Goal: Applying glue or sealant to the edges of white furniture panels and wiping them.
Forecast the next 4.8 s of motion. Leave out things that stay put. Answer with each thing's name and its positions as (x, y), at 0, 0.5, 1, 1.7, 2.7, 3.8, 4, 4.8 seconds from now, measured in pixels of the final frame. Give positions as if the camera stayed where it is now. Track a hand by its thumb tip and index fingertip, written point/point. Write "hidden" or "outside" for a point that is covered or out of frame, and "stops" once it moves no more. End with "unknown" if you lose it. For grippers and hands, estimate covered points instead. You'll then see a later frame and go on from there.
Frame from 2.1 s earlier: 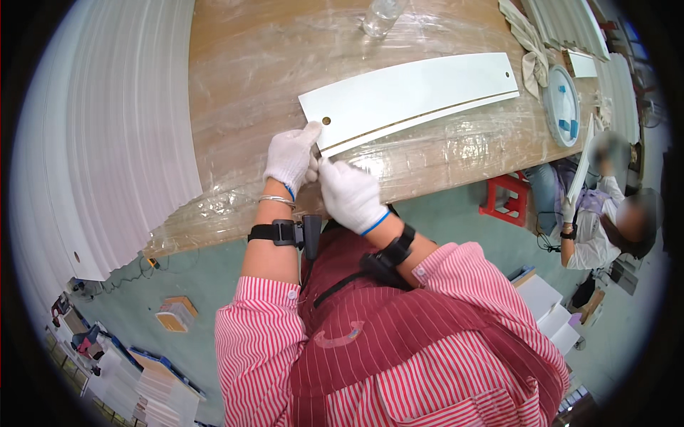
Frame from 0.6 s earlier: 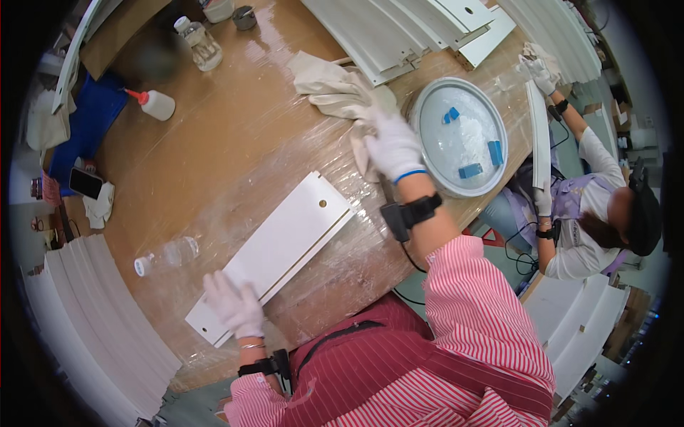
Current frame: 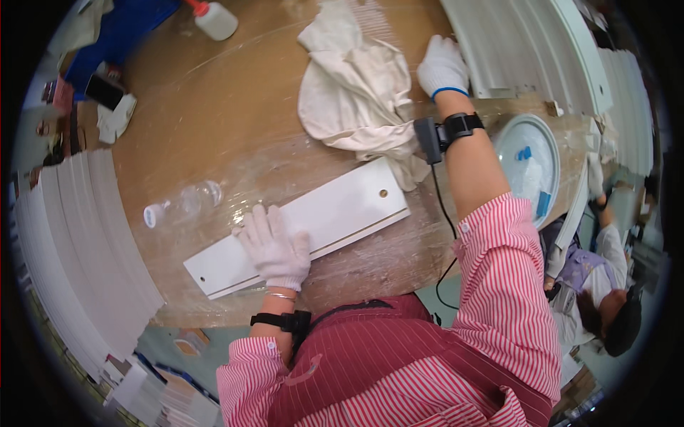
white grooved panel with large holes: (305, 226) (305, 226) (305, 226) (287, 198) (283, 197) (279, 202) (279, 203) (283, 206)
left hand: (300, 236)/(269, 213) (327, 222)/(295, 196) (211, 266)/(201, 261) (202, 261)/(192, 246) (201, 259)/(193, 245) (200, 261)/(193, 248) (200, 262)/(193, 248) (206, 263)/(193, 248)
right hand: (433, 57)/(436, 47) (447, 56)/(453, 52) (317, 226)/(308, 199) (230, 286)/(223, 283) (227, 285)/(224, 283) (227, 286)/(224, 285) (227, 285)/(226, 283) (236, 285)/(231, 286)

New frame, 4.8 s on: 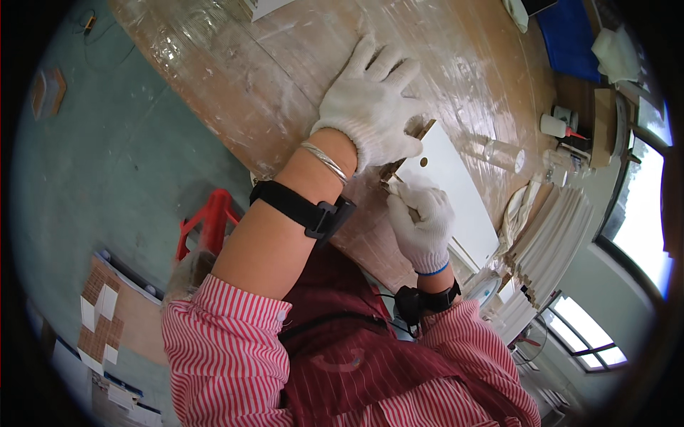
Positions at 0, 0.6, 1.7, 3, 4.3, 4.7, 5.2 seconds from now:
white grooved panel with large holes: (457, 199) (457, 199) (444, 208) (444, 208) (444, 208) (420, 218) (402, 218)
white wax stick: (392, 186) (391, 189) (455, 170) (451, 177) (493, 264) stops
left hand: (417, 141)/(419, 106) (415, 139)/(417, 104) (402, 150)/(404, 111) (401, 158)/(401, 117) (460, 293)/(474, 283) (412, 249)/(454, 204) (406, 241)/(442, 202)
right hand: (393, 195)/(397, 191) (390, 197)/(394, 191) (445, 173)/(445, 172) (442, 174)/(448, 169) (456, 318)/(461, 316) (455, 309)/(460, 313) (468, 304)/(470, 308)

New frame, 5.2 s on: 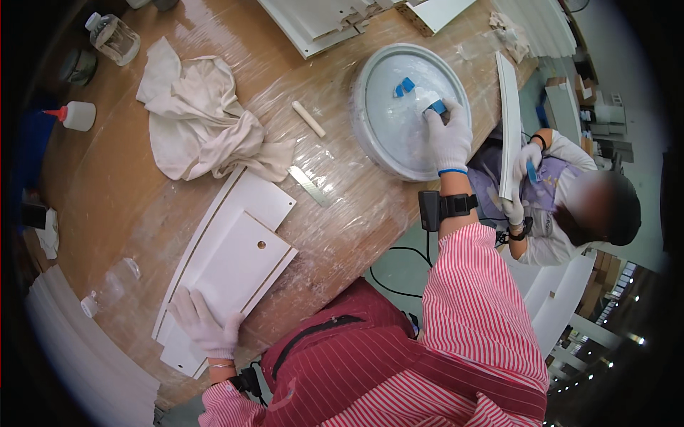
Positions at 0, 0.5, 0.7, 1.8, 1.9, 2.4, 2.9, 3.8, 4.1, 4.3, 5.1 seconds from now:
white grooved panel with large holes: (230, 280) (230, 280) (230, 280) (230, 280) (230, 280) (230, 280) (230, 280) (218, 295) (223, 295) (217, 314) (208, 327)
blue applicator block: (436, 109) (416, 106) (292, 168) (238, 214) (233, 224) (267, 175) (247, 225) (237, 320) (237, 331) (215, 387) (209, 419)
left hand: (237, 313)/(194, 292) (245, 310)/(196, 290) (246, 309)/(196, 291) (246, 309)/(201, 289) (245, 309)/(201, 289) (248, 298)/(210, 277) (221, 314)/(195, 298) (179, 353)/(174, 340) (176, 357)/(176, 343) (172, 373)/(178, 360) (164, 384)/(168, 369)
right hand: (432, 112)/(446, 102) (411, 113)/(424, 92) (301, 177)/(293, 145) (245, 222)/(221, 207) (243, 226)/(220, 212) (267, 187)/(254, 164) (248, 240)/(230, 211) (238, 335)/(223, 315) (240, 345)/(226, 326) (226, 390)/(201, 389) (219, 418)/(200, 422)

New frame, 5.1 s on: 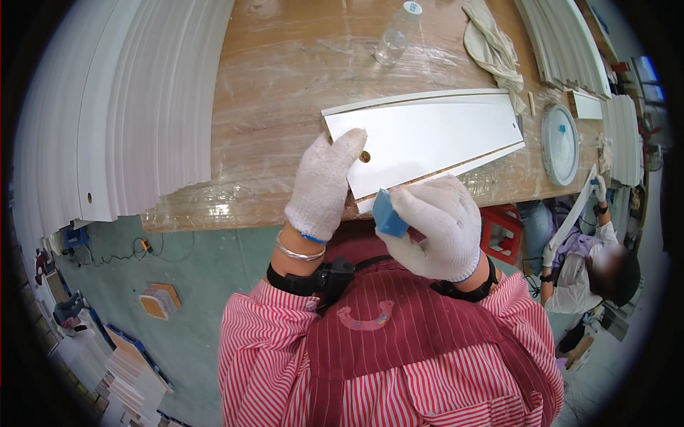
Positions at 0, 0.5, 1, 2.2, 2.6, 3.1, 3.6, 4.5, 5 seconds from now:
white grooved panel with large holes: (436, 141) (432, 145) (416, 142) (397, 125) (417, 149) (396, 149) (434, 147) (414, 146) (424, 138)
blue applicator block: (389, 215) (395, 213) (499, 157) (543, 121) (538, 147) (559, 161) (541, 136) (532, 109) (467, 83)
left hand: (356, 132)/(365, 131) (343, 136)/(357, 139) (304, 137)/(319, 136) (301, 181)/(292, 158) (341, 190)/(323, 135) (307, 208)/(261, 146) (395, 161)/(347, 122) (339, 178)/(316, 148) (264, 150)/(333, 115)
right hand: (387, 230)/(387, 204) (398, 224)/(406, 203) (488, 163)/(510, 151) (551, 127)/(546, 119) (546, 149)/(544, 144) (557, 158)/(561, 161) (547, 137)/(540, 129) (537, 112)/(530, 102) (483, 82)/(467, 72)

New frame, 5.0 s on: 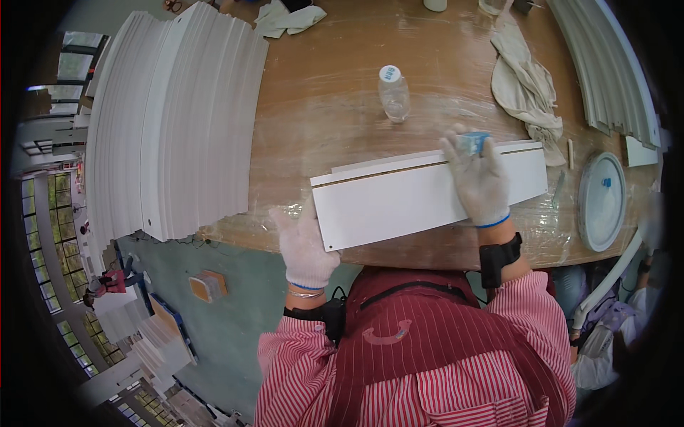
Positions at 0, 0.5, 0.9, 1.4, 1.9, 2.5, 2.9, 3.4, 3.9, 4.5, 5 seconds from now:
white grooved panel with large holes: (427, 197) (425, 190) (420, 196) (411, 198) (412, 193) (403, 200) (389, 191) (411, 200) (436, 193) stops
blue applicator block: (472, 142) (370, 240) (349, 195) (456, 165) (338, 223) (328, 165) (336, 246) (341, 151) (435, 152) (564, 144) (557, 146)
left hand: (267, 209)/(327, 181) (270, 195)/(343, 171) (272, 195)/(352, 170) (271, 195)/(350, 171) (270, 195)/(350, 168) (272, 194)/(353, 167) (271, 193)/(355, 166) (336, 199)/(359, 170) (342, 201)/(341, 174) (320, 206)/(321, 185) (314, 207)/(308, 183)
right hand: (491, 140)/(474, 129) (388, 222)/(350, 220) (374, 179)/(345, 173) (468, 163)/(461, 147) (350, 238)/(326, 210) (342, 183)/(316, 155) (348, 255)/(324, 231) (345, 165)/(336, 133) (433, 160)/(438, 137) (558, 145)/(566, 136) (553, 151)/(561, 138)

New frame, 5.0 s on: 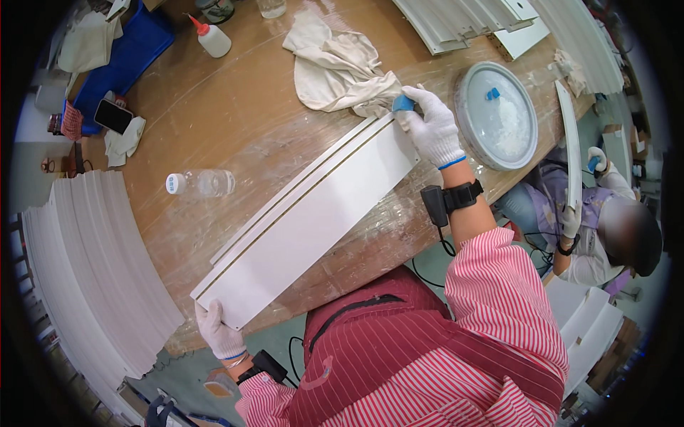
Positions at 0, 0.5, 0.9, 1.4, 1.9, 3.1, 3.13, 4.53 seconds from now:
white grooved panel with large holes: (312, 219) (310, 222) (307, 227) (296, 251) (276, 264) (325, 203) (325, 202) (315, 212)
blue applicator block: (403, 104) (404, 104) (399, 105) (231, 273) (178, 331) (280, 278) (292, 270) (488, 109)
left hand: (213, 301)/(202, 283) (213, 304)/(201, 285) (216, 302)/(208, 282) (232, 304)/(223, 277) (240, 300)/(232, 273) (232, 266)/(236, 256) (228, 265)/(234, 255) (212, 275)/(217, 267)
right hand: (402, 112)/(403, 92) (402, 112)/(401, 93) (401, 110)/(405, 91) (281, 246)/(258, 225) (239, 293)/(201, 289) (298, 268)/(281, 250) (305, 263)/(292, 242) (481, 115)/(487, 104)

